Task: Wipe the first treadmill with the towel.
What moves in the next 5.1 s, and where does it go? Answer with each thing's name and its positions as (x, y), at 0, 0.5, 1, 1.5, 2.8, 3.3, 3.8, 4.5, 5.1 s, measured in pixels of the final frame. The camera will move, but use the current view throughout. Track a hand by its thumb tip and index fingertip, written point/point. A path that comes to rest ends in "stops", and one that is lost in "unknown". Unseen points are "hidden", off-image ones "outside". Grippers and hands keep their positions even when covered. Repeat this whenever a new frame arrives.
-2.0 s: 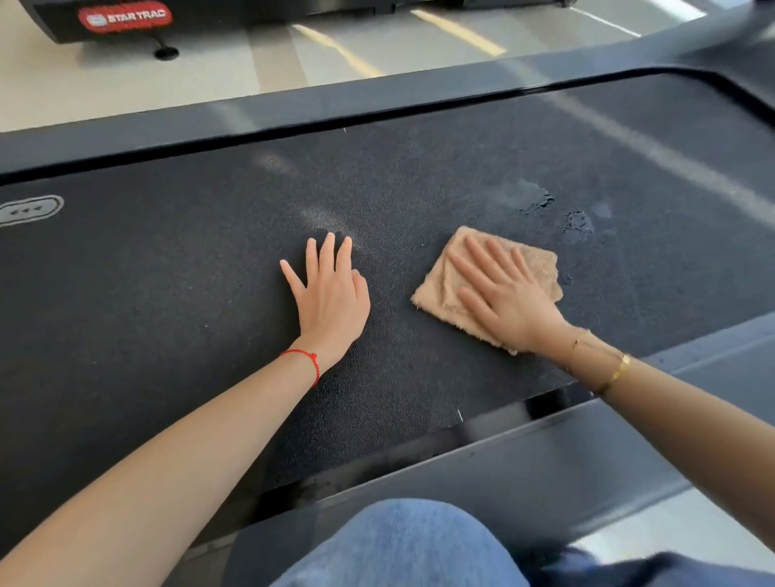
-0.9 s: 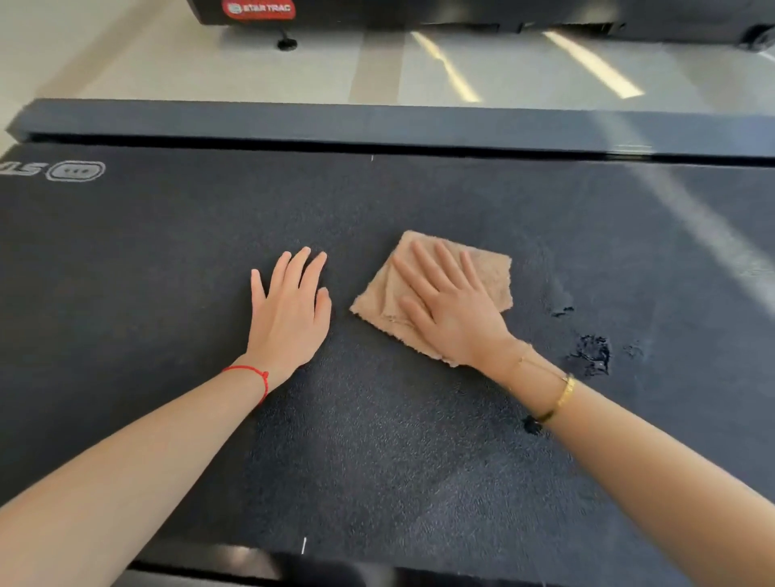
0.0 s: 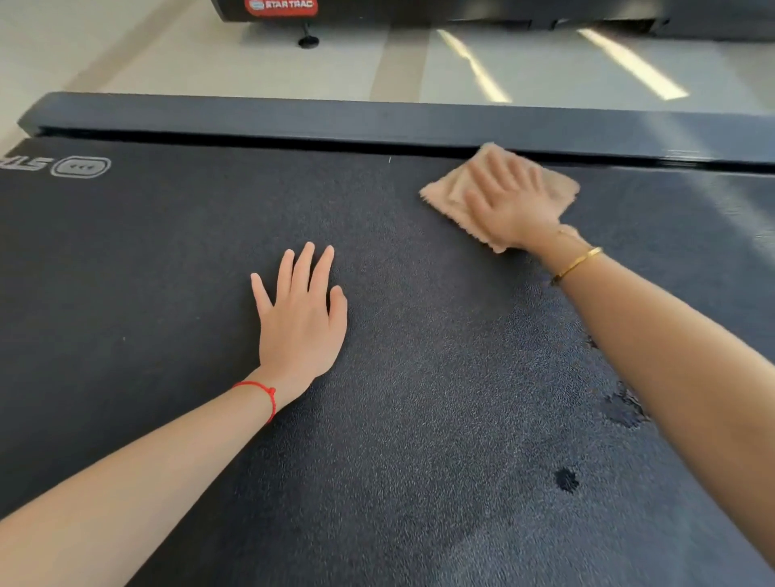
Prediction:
folded beige towel: (499, 196) (481, 311) (477, 521) (548, 421) (542, 424) (541, 378) (525, 343) (532, 316) (520, 294)
left hand: (332, 288)/(324, 246) (333, 288)/(325, 248) (346, 302)/(344, 263) (406, 349)/(402, 299) (405, 351)/(402, 301) (405, 350)/(402, 300) (372, 343)/(373, 298) (346, 341)/(345, 294) (346, 341)/(345, 294)
right hand: (471, 191)/(475, 161) (458, 311)/(448, 264) (444, 538)/(422, 462) (506, 416)/(507, 356) (503, 425)/(494, 363) (501, 370)/(501, 317) (487, 334)/(494, 288) (493, 307)/(500, 264) (483, 286)/(489, 248)

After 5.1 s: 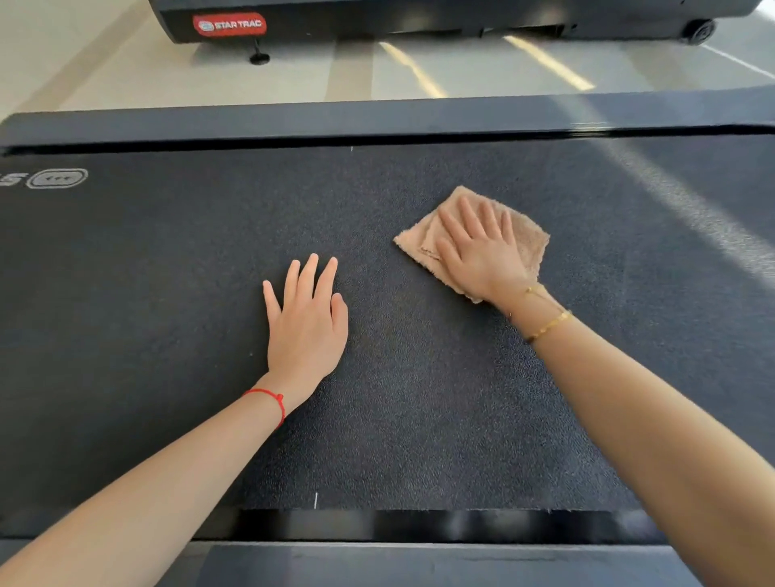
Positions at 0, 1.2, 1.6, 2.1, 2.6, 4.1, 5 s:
folded beige towel: (473, 242) (432, 192) (445, 313) (440, 369) (445, 407) (607, 309) (558, 261)
left hand: (333, 294)/(328, 257) (333, 295)/(328, 258) (332, 296)/(328, 260) (333, 298)/(328, 260) (346, 319)/(335, 277) (454, 275)/(448, 238) (452, 272)/(441, 235)
right hand: (442, 238)/(444, 208) (406, 191)/(404, 166) (421, 327)/(403, 285) (410, 382)/(395, 331) (413, 422)/(398, 366) (580, 302)/(578, 264) (533, 268)/(515, 233)

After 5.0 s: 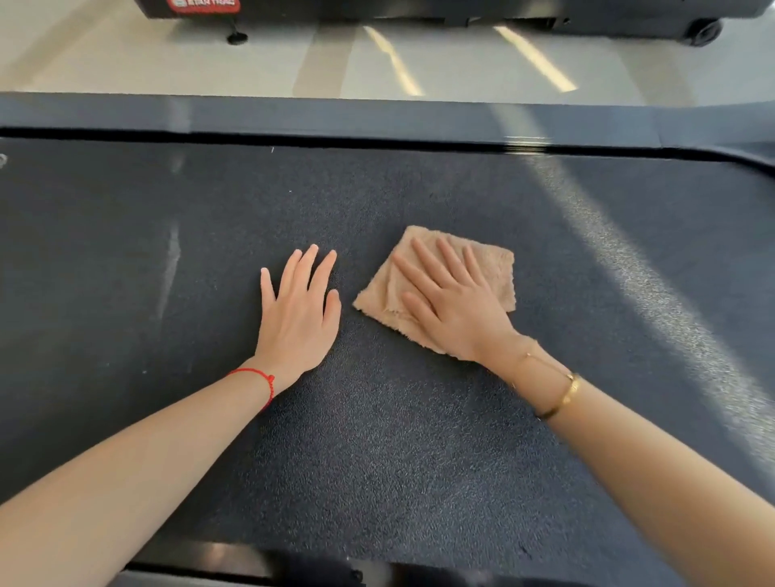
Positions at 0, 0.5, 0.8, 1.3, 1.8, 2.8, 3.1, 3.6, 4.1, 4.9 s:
folded beige towel: (440, 289) (443, 181) (434, 196) (435, 266) (453, 295) (506, 325) (456, 426) (442, 389) (458, 339) (394, 359)
left hand: (330, 292)/(328, 252) (331, 271)/(324, 232) (330, 273)/(324, 233) (331, 273)/(325, 234) (331, 272)/(325, 235) (334, 325)/(329, 283) (332, 327)/(329, 285) (332, 327)/(329, 284) (332, 326)/(329, 283) (283, 301)/(277, 263)
right hand: (410, 295)/(402, 255) (414, 175)/(418, 150) (409, 194)/(408, 164) (409, 273)/(398, 236) (423, 300)/(417, 259) (471, 317)/(476, 276) (422, 437)/(410, 380) (410, 399)/(399, 346) (423, 340)/(422, 294) (362, 369)/(349, 322)

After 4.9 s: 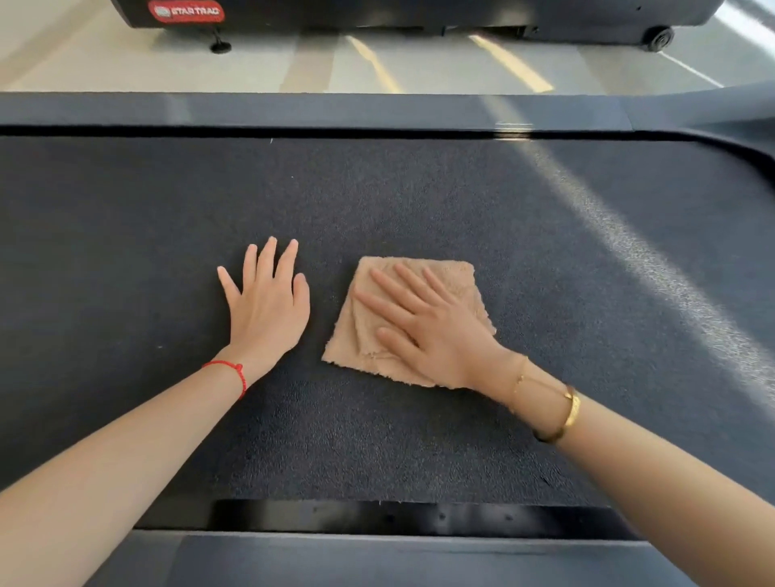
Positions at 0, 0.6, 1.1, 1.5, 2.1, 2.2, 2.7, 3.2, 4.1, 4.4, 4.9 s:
folded beige towel: (409, 321) (376, 203) (323, 188) (415, 211) (407, 257) (395, 287) (458, 276) (489, 263) (512, 400) (613, 372) (595, 326)
left hand: (296, 275)/(288, 240) (295, 276)/(287, 239) (295, 273)/(287, 238) (298, 274)/(290, 237) (296, 274)/(289, 238) (296, 275)/(289, 239) (303, 279)/(297, 244) (333, 295)/(324, 256) (419, 290)/(423, 249) (447, 281)/(446, 240) (459, 273)/(447, 237)
right hand: (380, 330)/(364, 290) (355, 203)/(347, 177) (299, 191)/(292, 167) (385, 214)/(382, 185) (374, 260)/(371, 226) (364, 296)/(353, 257) (424, 277)/(424, 240) (460, 260)/(463, 227) (484, 410)/(478, 353) (587, 365)/(590, 315) (572, 330)/(558, 285)

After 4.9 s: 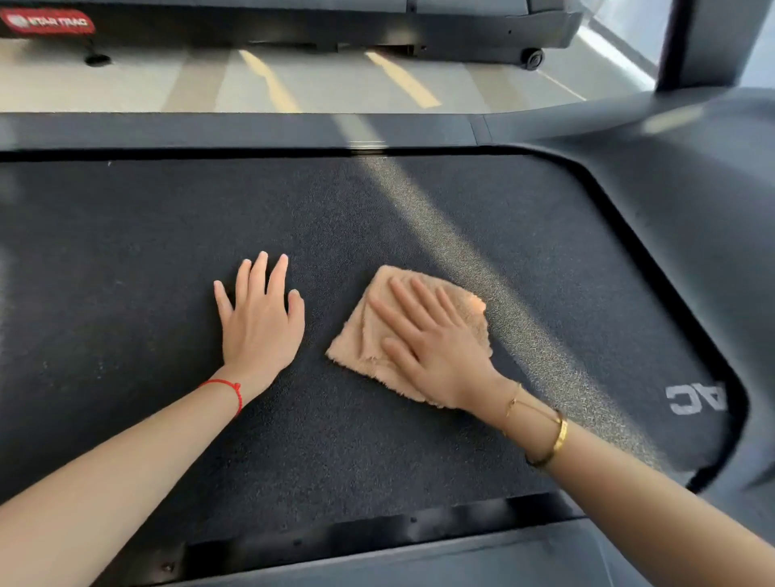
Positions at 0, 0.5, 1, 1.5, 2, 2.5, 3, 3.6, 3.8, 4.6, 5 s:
folded beige towel: (412, 334) (418, 285) (375, 184) (447, 204) (489, 310) (477, 421) (516, 418) (498, 388) (557, 344) (549, 317) (547, 297)
left hand: (290, 291)/(278, 255) (291, 290)/(278, 254) (294, 274)/(281, 239) (294, 276)/(282, 241) (325, 295)/(316, 257) (339, 312)/(333, 273) (369, 328)/(364, 287) (369, 329)/(364, 288) (370, 329)/(364, 287) (384, 308)/(376, 268) (376, 272)/(367, 237)
right hand: (389, 340)/(378, 296) (392, 290)/(382, 255) (349, 182)/(351, 159) (421, 202)/(426, 177) (465, 310)/(459, 271) (450, 437)/(435, 380) (486, 426)/(476, 372) (464, 391)/(462, 341) (531, 335)/(534, 300) (514, 311)/(519, 274) (520, 292)/(521, 259)

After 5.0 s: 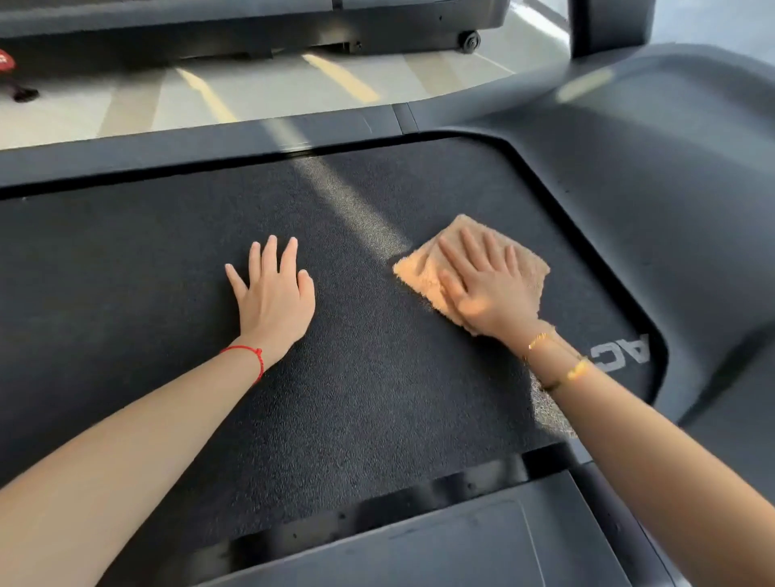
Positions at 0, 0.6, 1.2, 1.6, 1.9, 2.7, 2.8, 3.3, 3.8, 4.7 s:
folded beige towel: (473, 274) (443, 196) (368, 183) (462, 194) (446, 287) (529, 291) (519, 283) (509, 324) (408, 368) (237, 257)
left hand: (299, 272)/(288, 239) (298, 274)/(287, 241) (303, 271)/(289, 240) (304, 273)/(291, 241) (303, 274)/(290, 240) (312, 318)/(302, 278) (311, 318)/(302, 278) (309, 318)/(301, 279) (244, 335)/(235, 296) (17, 384)/outside
right hand: (446, 272)/(446, 239) (420, 194)/(424, 175) (344, 189)/(345, 164) (431, 196)/(437, 172) (421, 298)/(415, 261) (493, 288)/(502, 253) (480, 279)/(488, 244) (480, 322)/(480, 278) (381, 386)/(361, 337) (202, 270)/(197, 237)

